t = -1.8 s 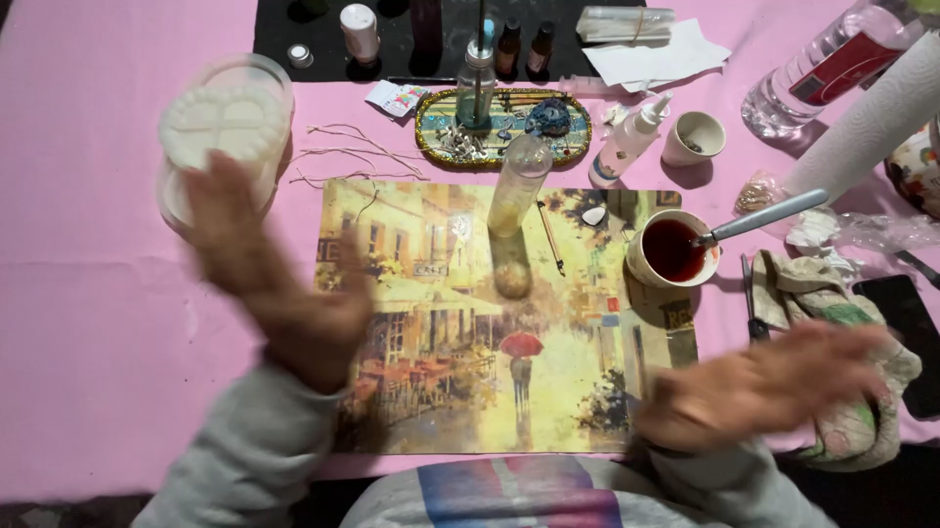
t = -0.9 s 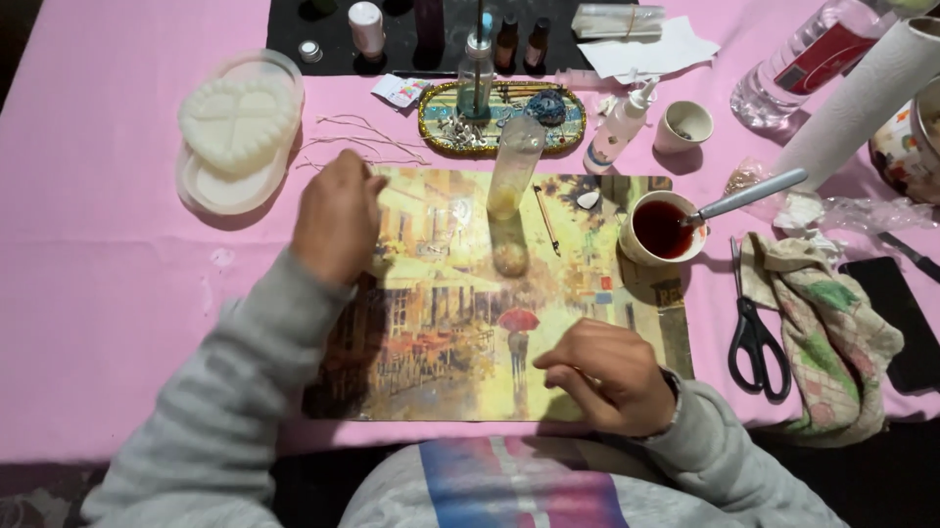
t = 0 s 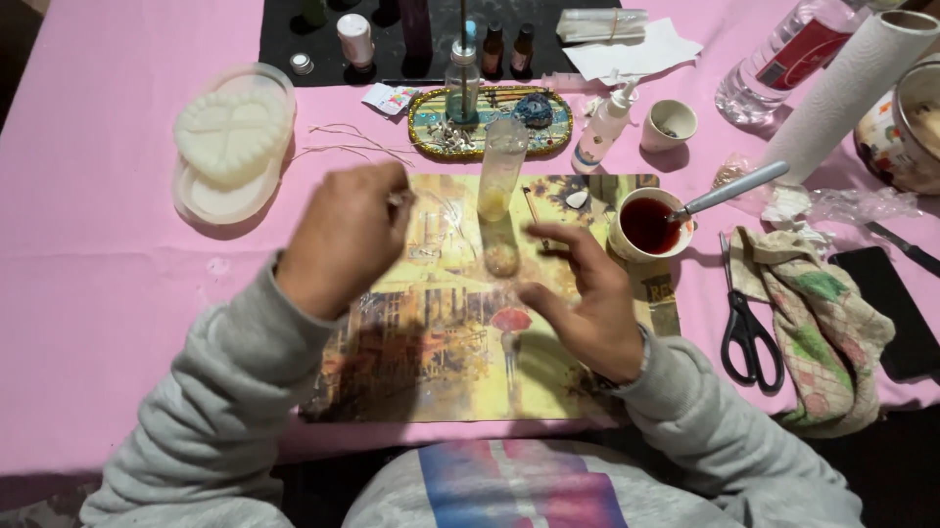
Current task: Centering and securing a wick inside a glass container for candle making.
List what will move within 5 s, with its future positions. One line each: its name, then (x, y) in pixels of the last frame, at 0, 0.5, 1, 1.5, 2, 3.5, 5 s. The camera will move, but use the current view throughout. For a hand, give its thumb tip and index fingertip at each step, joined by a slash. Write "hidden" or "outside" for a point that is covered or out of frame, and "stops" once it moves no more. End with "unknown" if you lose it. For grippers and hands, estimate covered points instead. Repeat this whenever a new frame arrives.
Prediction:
clear cylindrical candle container: (501, 167) (501, 167) (501, 167) (501, 167) (501, 167) (444, 287) (454, 279)
thin wick string: (445, 214) (467, 243) (500, 276) (497, 283) (516, 280) (475, 206) (442, 242)
left hand: (410, 197)/(402, 196) (419, 225)/(408, 226) (488, 274)/(479, 269) (468, 271)/(464, 267) (470, 226)/(461, 199) (468, 286)/(445, 251) (454, 289)/(442, 247)
right hand: (522, 283)/(525, 239) (510, 261)/(497, 261) (494, 295)/(496, 238) (537, 297)/(532, 299) (542, 287)/(533, 286) (487, 309)/(478, 283) (489, 291)/(490, 274)

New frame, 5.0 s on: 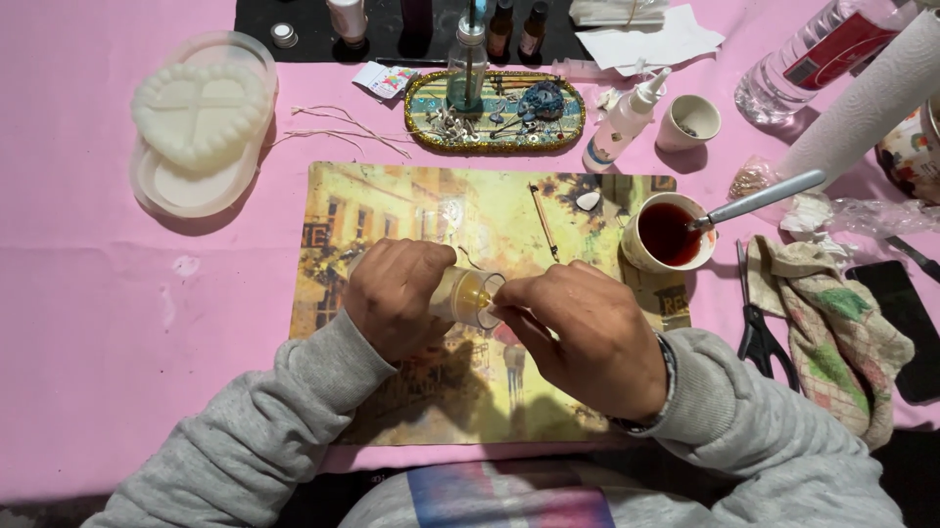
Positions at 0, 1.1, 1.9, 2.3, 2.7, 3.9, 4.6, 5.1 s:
clear cylindrical candle container: (460, 295) (452, 284) (451, 275) (455, 274) (453, 273) (450, 268) stops
thin wick string: (482, 296) (487, 286) (483, 274) (485, 273) (482, 270) (488, 269) stops
left hand: (458, 304)/(447, 259) (459, 296)/(444, 248) (464, 281)/(437, 236) (474, 279)/(440, 236) (466, 280)/(438, 235) (464, 273)/(433, 231) stops
right hand: (505, 316)/(508, 298) (506, 300)/(491, 271) (491, 289)/(500, 276) (498, 290)/(498, 271) (494, 279)/(486, 258) (497, 270)/(486, 247) (493, 267)/(492, 245) (501, 264)/(495, 241)

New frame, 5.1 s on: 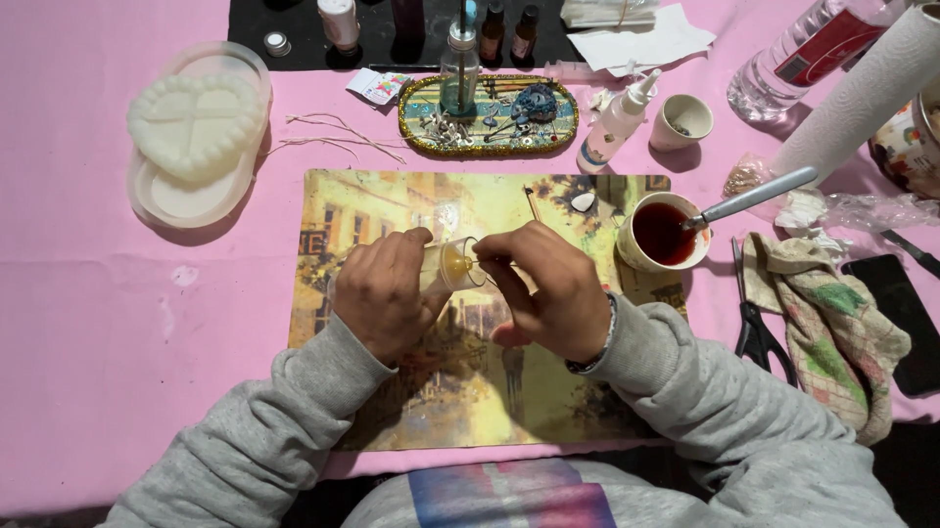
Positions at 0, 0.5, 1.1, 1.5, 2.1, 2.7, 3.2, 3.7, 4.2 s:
clear cylindrical candle container: (444, 267) (443, 266) (441, 266) (441, 266) (445, 271) (456, 279) (459, 280) (465, 301) (466, 298)
thin wick string: (479, 265) (494, 283) (491, 282) (491, 282) (473, 266) (501, 289) (473, 257) (482, 270) (491, 282)
left hand: (460, 272)/(423, 231) (460, 272)/(421, 230) (460, 273)/(421, 233) (459, 271)/(422, 232) (465, 280)/(428, 234) (480, 300)/(454, 237) (475, 306)/(486, 272) (478, 319)/(483, 278) (482, 322)/(477, 273)
right hand: (495, 266)/(488, 244) (491, 266)/(492, 249) (493, 264)/(489, 248) (490, 267)/(474, 246) (490, 276)/(475, 254) (490, 275)/(484, 257) (485, 278)/(485, 264) (491, 288)/(475, 273) (506, 275)/(476, 251)

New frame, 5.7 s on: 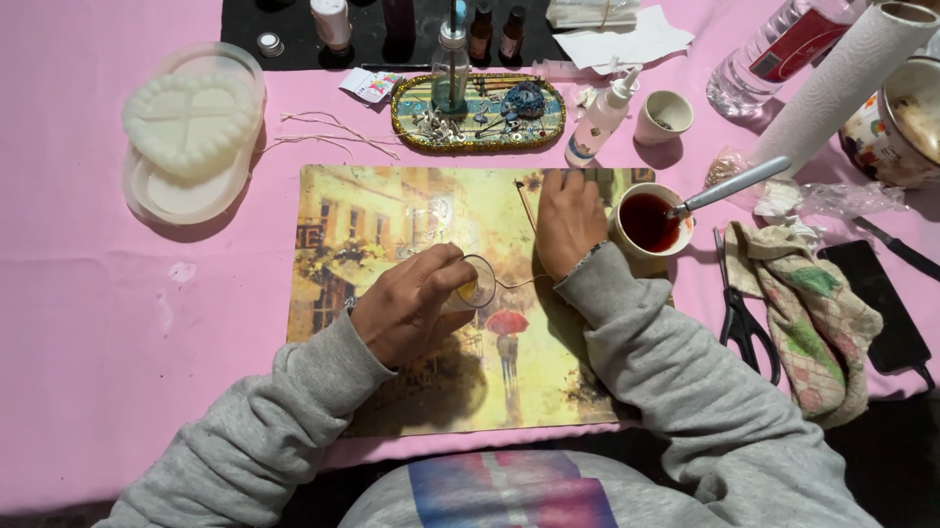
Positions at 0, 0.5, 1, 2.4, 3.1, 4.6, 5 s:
right hand: (559, 209)/(556, 191) (514, 282)/(503, 258) (521, 275)/(509, 267) (526, 235)/(498, 225) (535, 227)/(511, 232) (520, 240)/(498, 233) (520, 231)/(514, 244)

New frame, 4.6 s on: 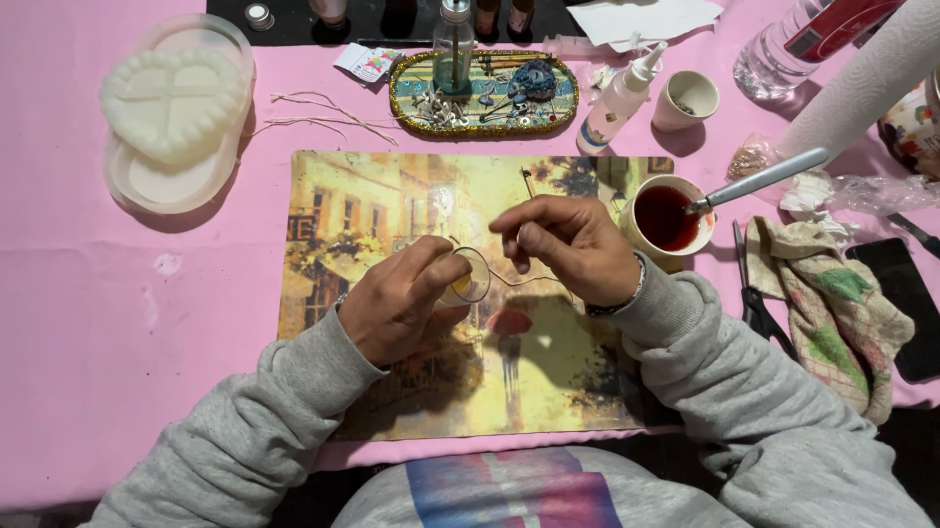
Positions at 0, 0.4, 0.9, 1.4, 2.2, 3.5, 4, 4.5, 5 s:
clear cylindrical candle container: (458, 280) (459, 279) (458, 280) (458, 280) (462, 298) (465, 300) (463, 308) (463, 308) (469, 318)
thin wick string: (504, 280) (504, 280) (503, 280) (504, 280) (484, 264) (484, 266) (493, 271) (495, 270) (487, 266)
small white putty piece: (520, 236) (520, 226) (521, 214) (520, 224) (494, 294) (485, 296) (479, 303) (483, 304) hidden
left hand: (468, 308)/(464, 263) (465, 311)/(465, 262) (467, 309)/(465, 263) (465, 309)/(465, 262) (476, 325)/(472, 260) (466, 332)/(478, 252) (477, 345)/(479, 254) (476, 339)/(478, 265) (488, 326)/(490, 276)
right hand: (526, 238)/(503, 229) (526, 229)/(519, 241) (526, 213)/(510, 222) (521, 227)/(499, 229) (500, 299)/(495, 286) (532, 299)/(497, 287) (510, 336)/(482, 308) (516, 324)/(493, 304) (495, 326)/(490, 292)

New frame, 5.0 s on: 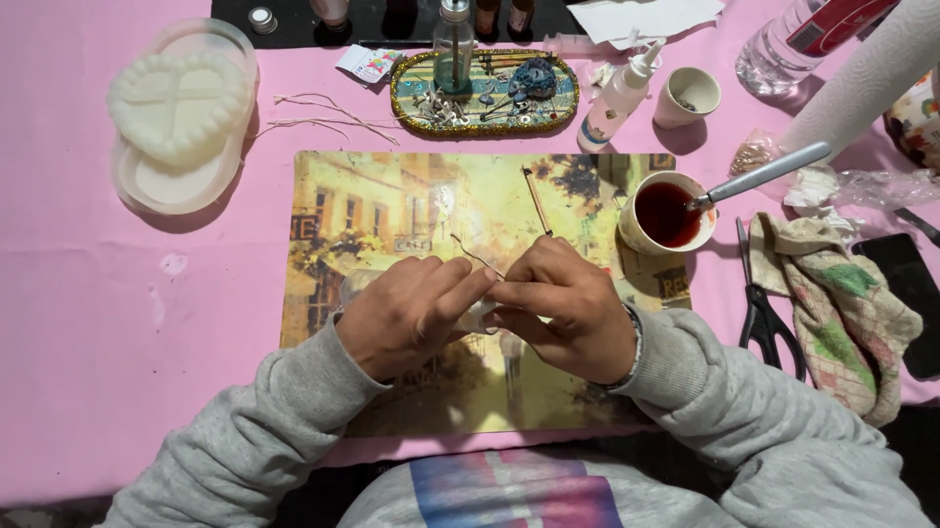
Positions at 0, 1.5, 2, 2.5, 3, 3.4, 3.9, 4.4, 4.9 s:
left hand: (487, 325)/(487, 275) (472, 311)/(483, 283) (467, 307)/(477, 276) (481, 329)/(469, 277) (473, 330)/(465, 262) (474, 331)/(469, 265) (479, 320)/(471, 264) (472, 309)/(466, 267) (476, 310)/(471, 261)
right hand: (493, 325)/(488, 291) (496, 331)/(484, 305) (494, 328)/(484, 300) (515, 320)/(481, 313) (496, 327)/(482, 290) (499, 329)/(481, 303) (500, 323)/(495, 300) (495, 331)/(487, 305) (498, 320)/(495, 304)

